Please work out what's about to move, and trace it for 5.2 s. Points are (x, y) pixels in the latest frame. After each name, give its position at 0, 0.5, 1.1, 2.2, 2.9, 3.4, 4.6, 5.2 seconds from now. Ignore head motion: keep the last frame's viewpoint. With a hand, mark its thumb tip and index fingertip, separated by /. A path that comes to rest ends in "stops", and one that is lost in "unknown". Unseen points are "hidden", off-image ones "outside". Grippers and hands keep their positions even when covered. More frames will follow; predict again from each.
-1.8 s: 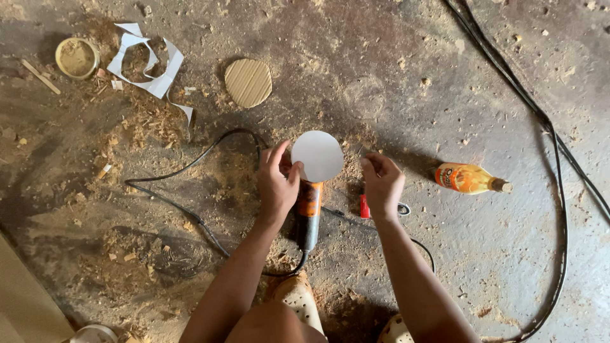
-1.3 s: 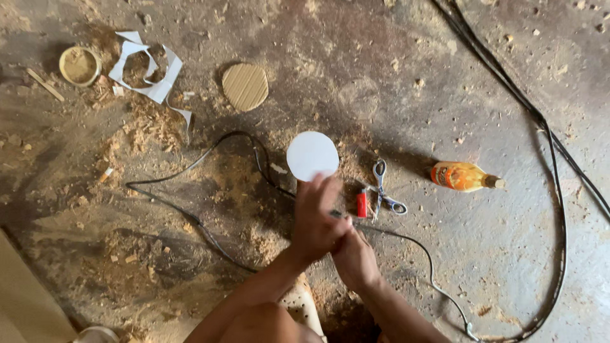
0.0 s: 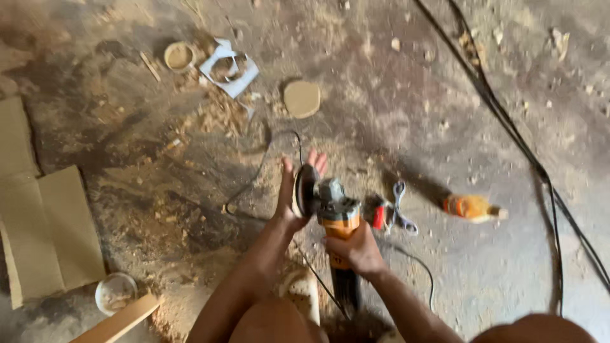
orange and black angle grinder: (341, 227) (363, 236) (356, 235) (369, 234) (378, 244) (371, 243) (356, 244) (377, 248)
white paper disc: (295, 191) (325, 196) hidden (356, 175) (363, 197) (341, 202) (317, 201) (336, 193)
left hand: (277, 164)/(315, 154) (254, 156)/(275, 136) (291, 157)/(330, 154) (360, 213)/(395, 177) (278, 151)/(278, 104) (319, 141)/(345, 126) (305, 161)/(333, 145) (256, 136)/(264, 135)
right hand: (325, 242)/(326, 224) (347, 251)/(349, 242) (342, 252)/(350, 240) (369, 231)/(358, 216) (386, 251)/(357, 237) (358, 260)/(354, 239) (343, 257)/(340, 237) (359, 258)/(361, 242)

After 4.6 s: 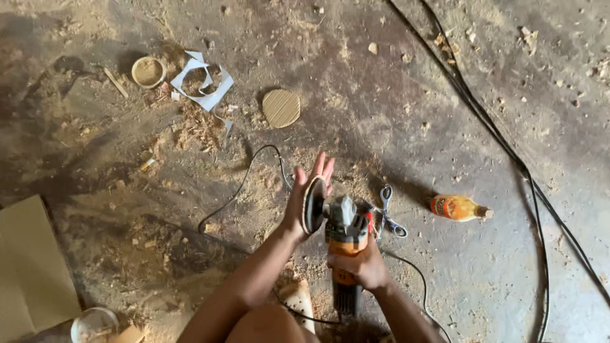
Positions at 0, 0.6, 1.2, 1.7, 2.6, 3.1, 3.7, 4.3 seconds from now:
orange and black angle grinder: (347, 248) (368, 251) (353, 243) (352, 241) (352, 255) (356, 259) (374, 252) (355, 252)
white paper disc: (305, 205) (324, 196) (314, 196) hidden hidden hidden hidden hidden
left hand: (291, 166)/(319, 147) (238, 141)/(247, 139) (309, 168)/(325, 149) (282, 149)/(314, 134) (252, 156)/(290, 128) (343, 233)/(368, 174) (277, 170)/(304, 128) (308, 199)/(336, 147)
right hand: (334, 262)/(330, 241) (350, 262)/(352, 244) (337, 255)/(335, 238) (339, 254)/(345, 233) (336, 269)/(340, 243) (337, 267)/(339, 239) (359, 268)/(356, 242) (343, 270)/(330, 247)

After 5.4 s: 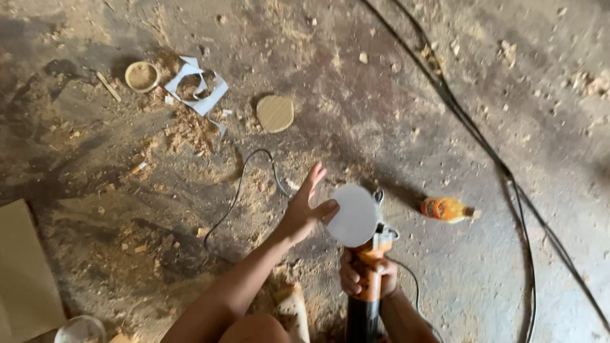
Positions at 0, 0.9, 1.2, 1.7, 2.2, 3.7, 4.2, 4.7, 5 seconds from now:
orange and black angle grinder: (368, 255) (357, 268) (372, 258) (356, 257) (340, 258) (343, 229) (315, 208) (319, 214) (313, 214)
white paper disc: (351, 215) (340, 229) (342, 215) (310, 220) hidden (337, 192) (316, 170) (341, 187) (341, 189)
blue-handled scissors: (381, 215) (381, 215) (381, 215) (381, 215) (381, 215) (381, 215) (380, 223) (397, 227) (374, 190)
left hand: (336, 201)/(316, 162) (340, 235)/(320, 184) (231, 174)/(249, 159) (245, 175)/(275, 169) (227, 180)/(259, 164) (313, 206)/(323, 194) (315, 251)/(310, 236) (310, 245)/(297, 226) (311, 239)/(294, 214)
right hand: (380, 266)/(349, 258) (374, 274)/(346, 276) (361, 276)/(350, 253) (342, 282)/(342, 257) (324, 285)/(325, 266) (339, 241)/(333, 226) (374, 228)/(383, 226) (398, 230)/(402, 231) (380, 194)/(389, 200)

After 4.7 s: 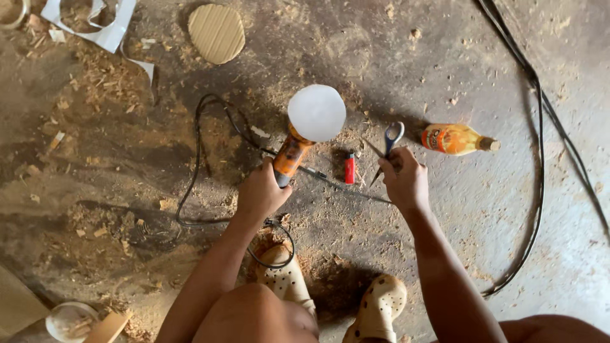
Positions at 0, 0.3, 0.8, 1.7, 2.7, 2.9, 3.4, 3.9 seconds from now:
orange and black angle grinder: (293, 152) (285, 154) (279, 143) (279, 143) (288, 147) stops
white paper disc: (316, 112) (316, 116) (309, 126) stops
blue-handled scissors: (386, 157) (358, 126) (332, 157) (317, 180) (344, 120) (339, 118) (324, 108) (315, 135)
left hand: (288, 187)/(270, 167) (288, 180)/(264, 154) (305, 160)/(303, 154) (297, 158)/(299, 172) (304, 156)/(282, 140) stops
right hand: (387, 158)/(391, 159) (367, 128)/(378, 134) (333, 161)/(340, 157) (350, 172)/(335, 153) (339, 116)/(341, 119) (334, 111)/(337, 112) (318, 104)/(322, 109) (313, 131)/(320, 134)

